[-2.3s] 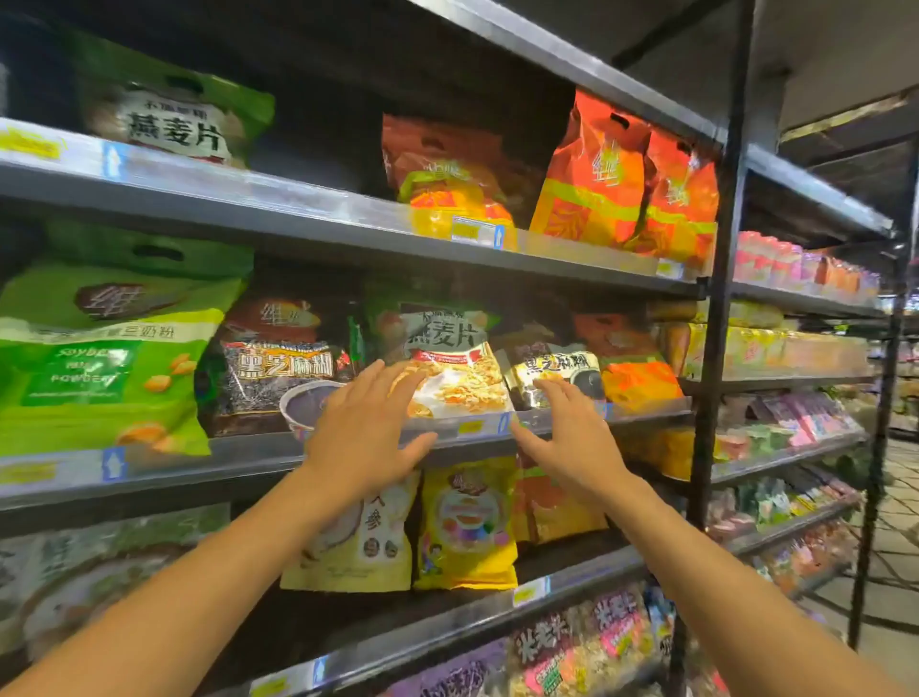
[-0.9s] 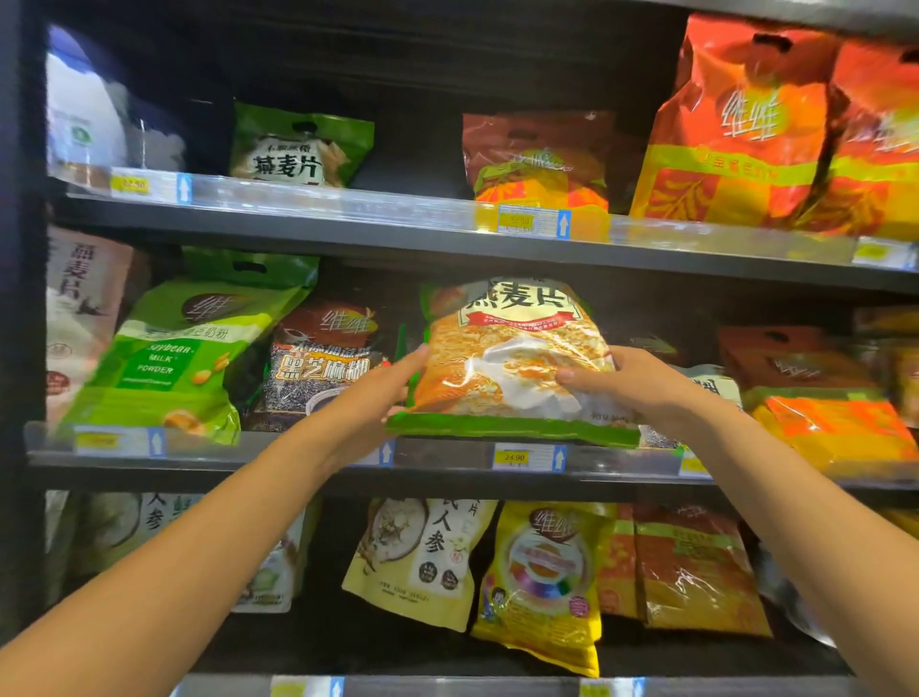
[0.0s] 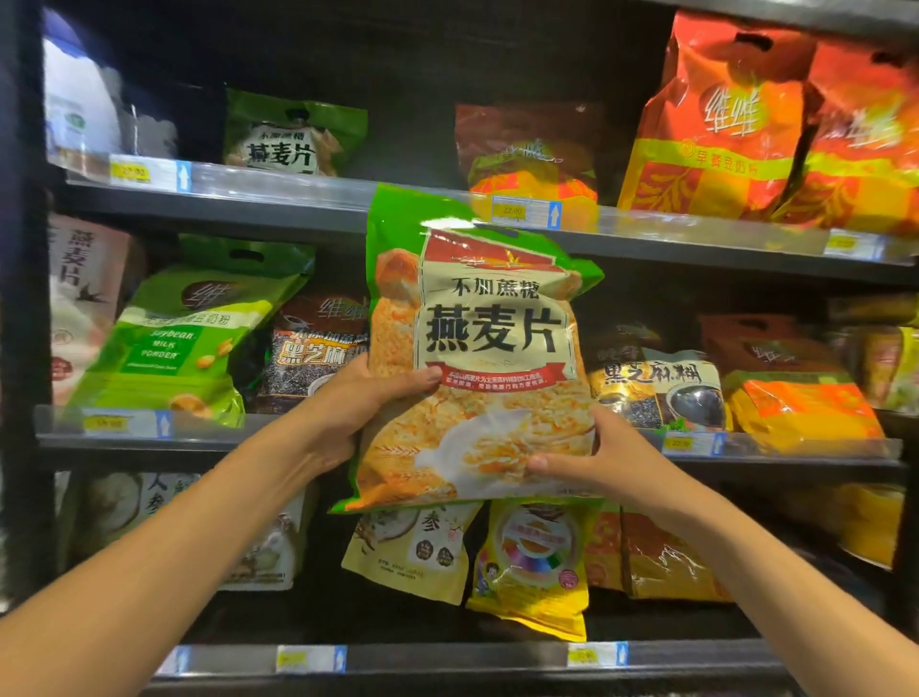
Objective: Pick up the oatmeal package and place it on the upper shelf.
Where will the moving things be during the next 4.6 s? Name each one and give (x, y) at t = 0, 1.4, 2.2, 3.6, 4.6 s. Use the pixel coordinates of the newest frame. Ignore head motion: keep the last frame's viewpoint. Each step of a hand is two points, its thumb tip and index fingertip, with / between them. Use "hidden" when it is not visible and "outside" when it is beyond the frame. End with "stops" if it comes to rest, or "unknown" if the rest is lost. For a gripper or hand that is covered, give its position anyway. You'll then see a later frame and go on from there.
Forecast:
green and orange oatmeal bag: (474, 352) (244, 112) (244, 93) (242, 124) (239, 118)
left hand: (435, 375)/(439, 358) (194, 50)/(211, 90) (201, 47)/(210, 86) (220, 123)/(192, 124) (197, 158)/(170, 77)
right hand: (529, 462)/(534, 409) (267, 122)/(288, 133) (254, 86)/(278, 102) (254, 142)/(308, 141) (295, 149)/(320, 104)

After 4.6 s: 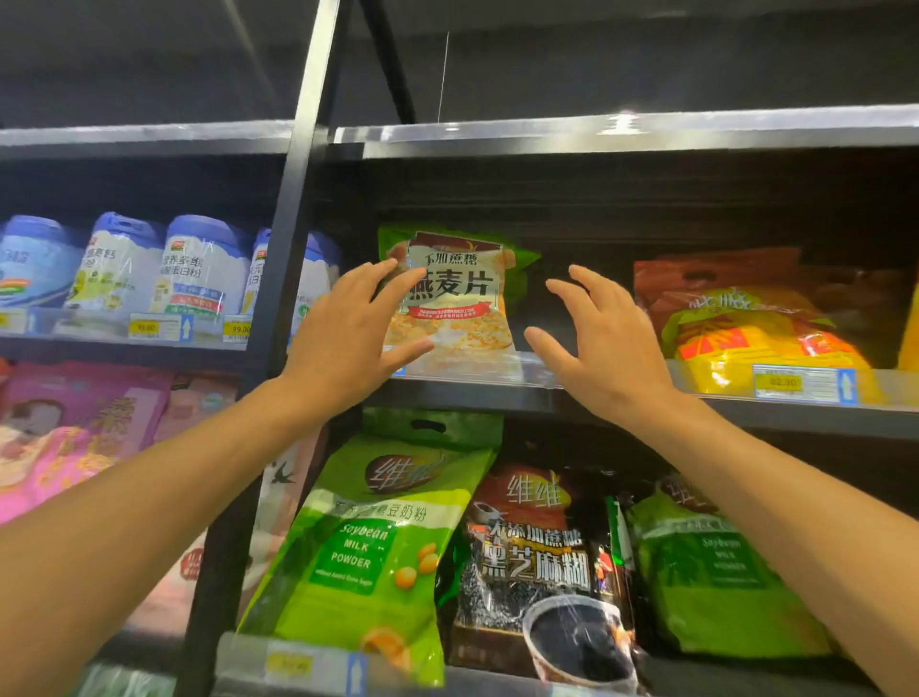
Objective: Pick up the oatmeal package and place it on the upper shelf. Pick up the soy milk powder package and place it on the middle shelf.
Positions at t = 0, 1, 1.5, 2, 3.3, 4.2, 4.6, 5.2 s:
green soy milk powder bag: (376, 543) (376, 543) (390, 530) (386, 520) (442, 582) outside outside outside
left hand: (428, 346)/(413, 273) (359, 545)/(327, 474) (363, 563)/(307, 503) (364, 514)/(312, 486) (389, 581)/(396, 566) outside unknown
right hand: (533, 331)/(552, 283) (411, 557)/(444, 557) (368, 618)/(399, 581) (412, 544)/(414, 520) (550, 615)/(544, 571) outside unknown

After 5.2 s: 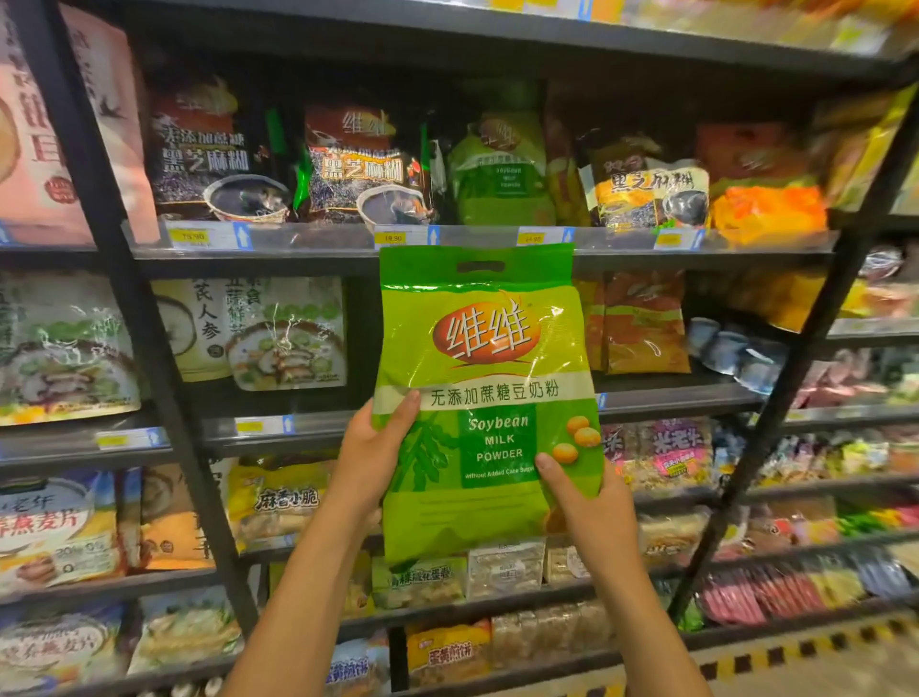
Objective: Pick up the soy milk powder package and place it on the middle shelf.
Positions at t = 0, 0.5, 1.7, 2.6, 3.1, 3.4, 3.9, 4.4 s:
green soy milk powder bag: (485, 398) (538, 256) (551, 108) (534, 155) (526, 156) (519, 159) (513, 162) (510, 167)
left hand: (420, 388)/(429, 388) (483, 247)/(490, 246) (515, 117)/(504, 108) (488, 207)/(478, 199) (489, 213)/(461, 196) (489, 215)/(463, 200) (487, 223)/(460, 205) (491, 220)/(461, 211)
right hand: (545, 457)/(550, 454) (590, 315)/(590, 306) (568, 199)/(585, 190) (552, 221)/(569, 206) (546, 216)/(562, 190) (546, 212)/(568, 187) (547, 221)/(563, 182) (538, 220)/(558, 196)

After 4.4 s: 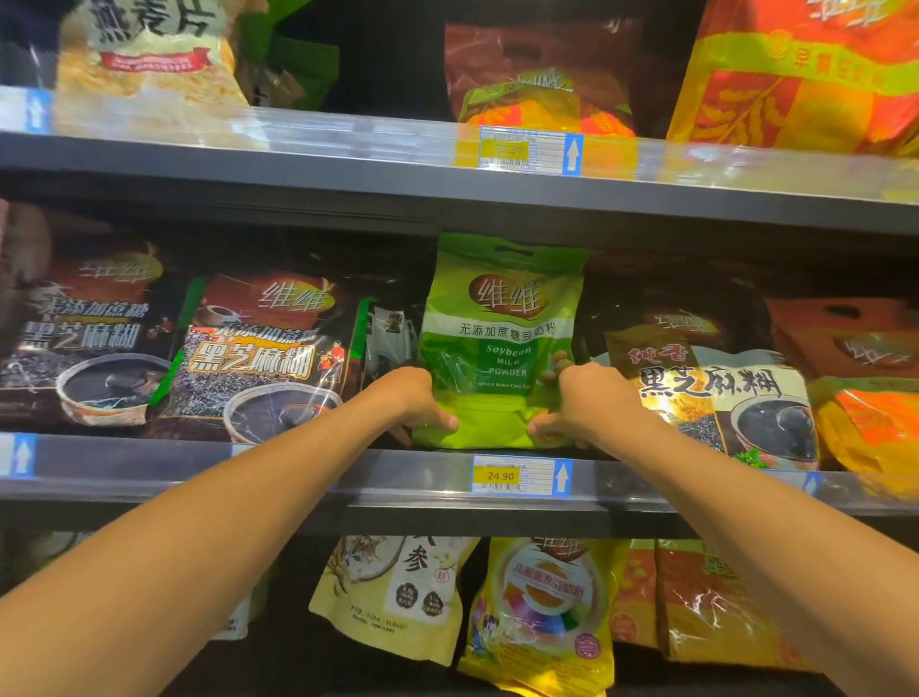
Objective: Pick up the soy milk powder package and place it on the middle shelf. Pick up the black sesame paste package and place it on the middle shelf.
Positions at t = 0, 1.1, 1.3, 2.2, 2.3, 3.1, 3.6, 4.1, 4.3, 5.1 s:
black sesame paste bag with green edges: (261, 356) (261, 356) (261, 356) (265, 355) (264, 352) (194, 361) (103, 383) outside (5, 358) (97, 327)
left hand: (459, 423)/(423, 403) (441, 400)/(426, 361) (374, 421)/(366, 374) (204, 425)/(172, 389) (203, 417)/(175, 387) (75, 395)/(139, 385) outside/(30, 432) outside outside (0, 380)/outside
right hand: (531, 425)/(565, 389) (548, 406)/(560, 407) (521, 396)/(527, 402) (291, 394)/(332, 378) (295, 386)/(326, 372) (256, 381)/(271, 367) (103, 408)/(164, 384) outside/(30, 377) outside/(56, 369) (64, 338)/(143, 361)

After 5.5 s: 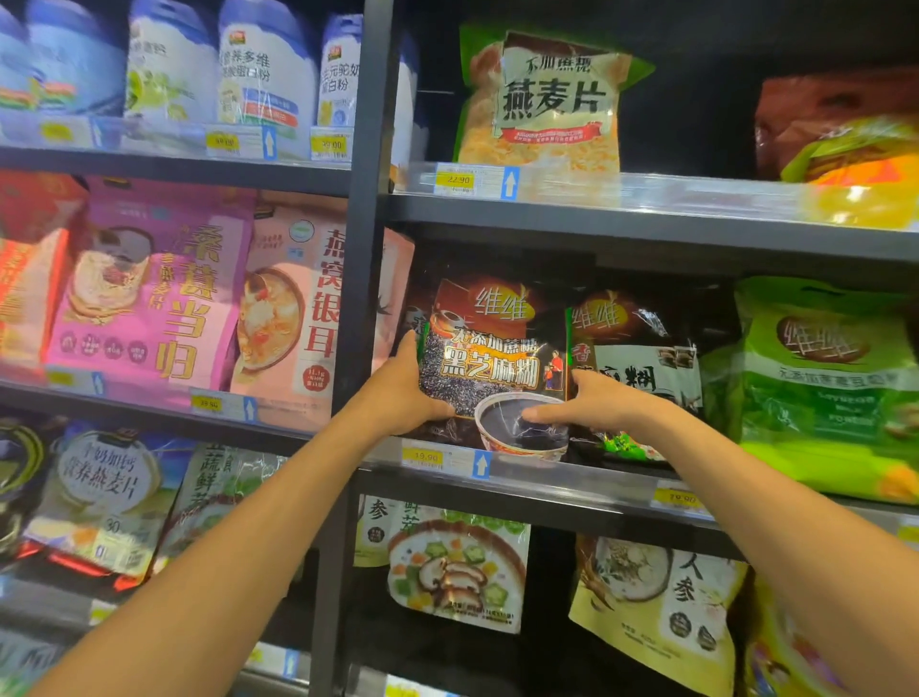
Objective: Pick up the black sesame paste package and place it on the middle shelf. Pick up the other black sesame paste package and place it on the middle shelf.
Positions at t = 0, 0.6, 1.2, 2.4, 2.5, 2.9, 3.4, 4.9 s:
black sesame paste bag with green edges: (491, 364) (470, 363) (466, 362) (470, 359) (469, 360) (456, 357) stops
left hand: (454, 415)/(432, 343) (437, 417)/(435, 407) (458, 422)/(426, 389) (457, 398)/(431, 387) (465, 400)/(441, 383) (614, 496)/(582, 402) outside outside
right hand: (519, 411)/(531, 398) (493, 431)/(502, 408) (488, 429)/(523, 426) (511, 405)/(542, 385) (526, 403)/(551, 382) (658, 482)/(676, 420) outside outside

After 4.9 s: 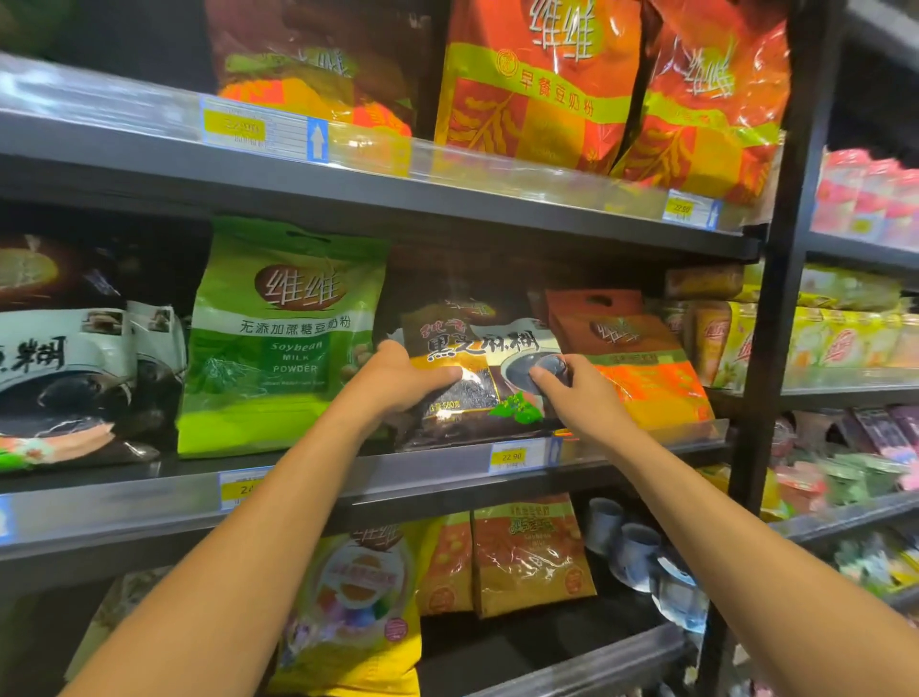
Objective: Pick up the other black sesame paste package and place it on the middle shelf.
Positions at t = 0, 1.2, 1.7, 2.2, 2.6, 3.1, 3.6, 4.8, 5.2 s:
black sesame paste bag with gold and white label: (481, 366) outside outside outside hidden outside outside outside outside
left hand: (462, 363)/(404, 357) outside outside unknown
right hand: (534, 365)/(546, 368) outside outside outside unknown

